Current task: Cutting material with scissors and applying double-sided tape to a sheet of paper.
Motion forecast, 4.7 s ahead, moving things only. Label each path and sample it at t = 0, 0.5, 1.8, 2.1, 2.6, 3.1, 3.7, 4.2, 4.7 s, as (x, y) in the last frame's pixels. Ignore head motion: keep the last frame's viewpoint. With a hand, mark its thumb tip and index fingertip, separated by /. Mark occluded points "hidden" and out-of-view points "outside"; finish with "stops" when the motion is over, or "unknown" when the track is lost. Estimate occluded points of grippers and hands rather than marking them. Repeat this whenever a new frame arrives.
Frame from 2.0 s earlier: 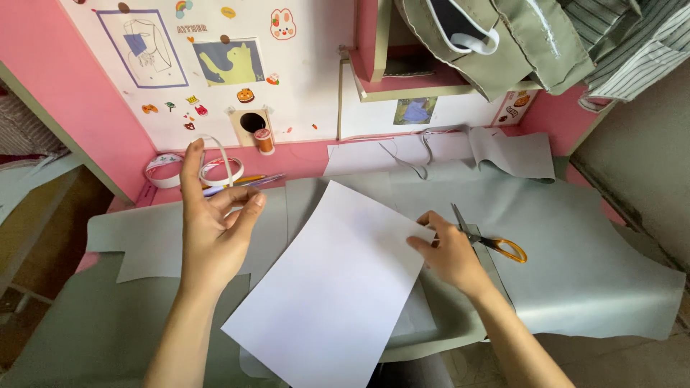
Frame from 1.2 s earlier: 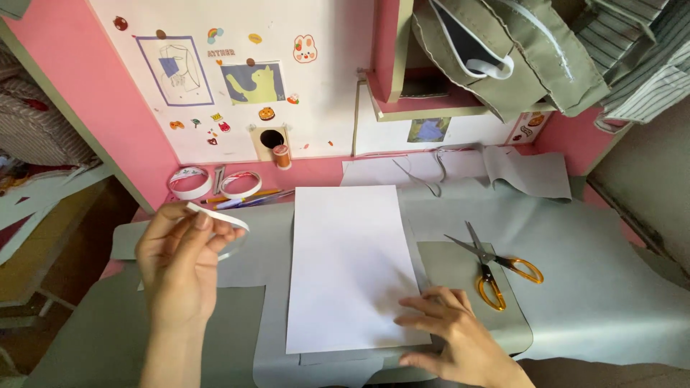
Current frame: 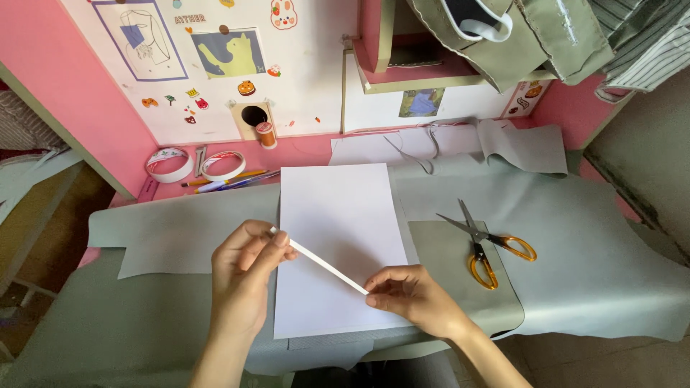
white paper sheet: (339, 242) (339, 242) (343, 269) (341, 277) (343, 185) (349, 213) stops
strip of white double-sided tape: (321, 263) (329, 274) (260, 322) (233, 353) (194, 335) (291, 298) (385, 270) (350, 270) (344, 273)
left hand: (282, 238)/(279, 241) (279, 268)/(273, 276) (225, 295)/(225, 293) (123, 349)/(143, 357) (106, 348)/(126, 333) (245, 282)/(256, 279) (355, 221)/(350, 226) (292, 230)/(290, 237) (293, 245)/(289, 248)
right hand: (367, 301)/(366, 296) (390, 280)/(387, 281) (366, 232)/(372, 197) (327, 247)/(327, 185) (379, 234)/(376, 234) (359, 273)/(352, 248) (415, 256)/(390, 266) (411, 271)/(401, 267) (405, 275)/(403, 261)

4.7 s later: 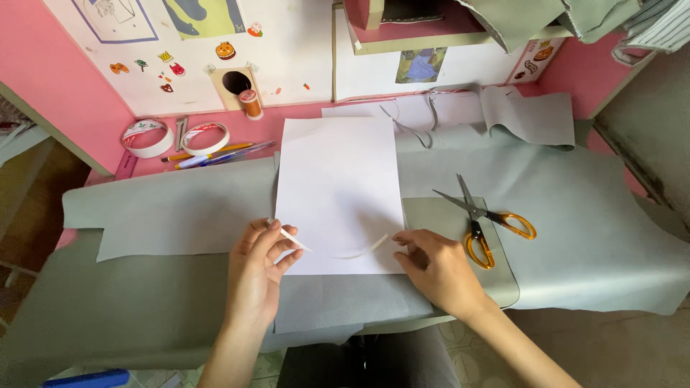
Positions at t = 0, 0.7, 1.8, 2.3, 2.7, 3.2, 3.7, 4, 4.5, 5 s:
strip of white double-sided tape: (334, 254) (339, 264) (341, 270) (340, 273) stops
left hand: (279, 226)/(274, 230) (276, 235)/(276, 238) (281, 266)/(279, 273) (279, 268)/(275, 274) stops
right hand: (399, 255)/(397, 241) (397, 253)/(394, 243) (398, 268)/(422, 273) (397, 274)/(420, 277) (396, 273)/(420, 277) (394, 275)/(417, 277) (394, 276)/(415, 279) (393, 275)/(417, 278) (393, 277)/(411, 280) (392, 277)/(417, 277)

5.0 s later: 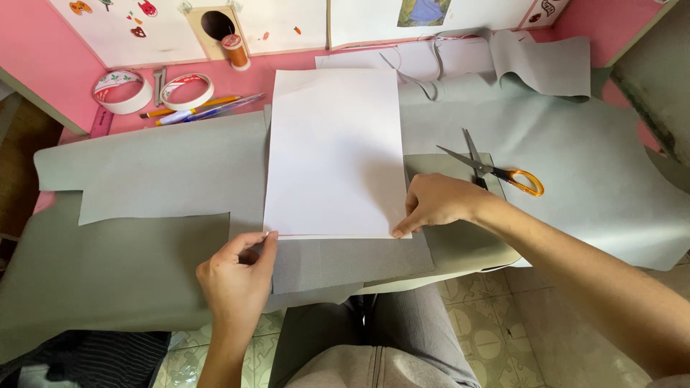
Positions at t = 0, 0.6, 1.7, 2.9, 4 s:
right hand: (392, 237)/(419, 237) (408, 243)/(417, 231) (337, 284)/(341, 229) (337, 283)/(344, 231) (338, 287)/(346, 234)

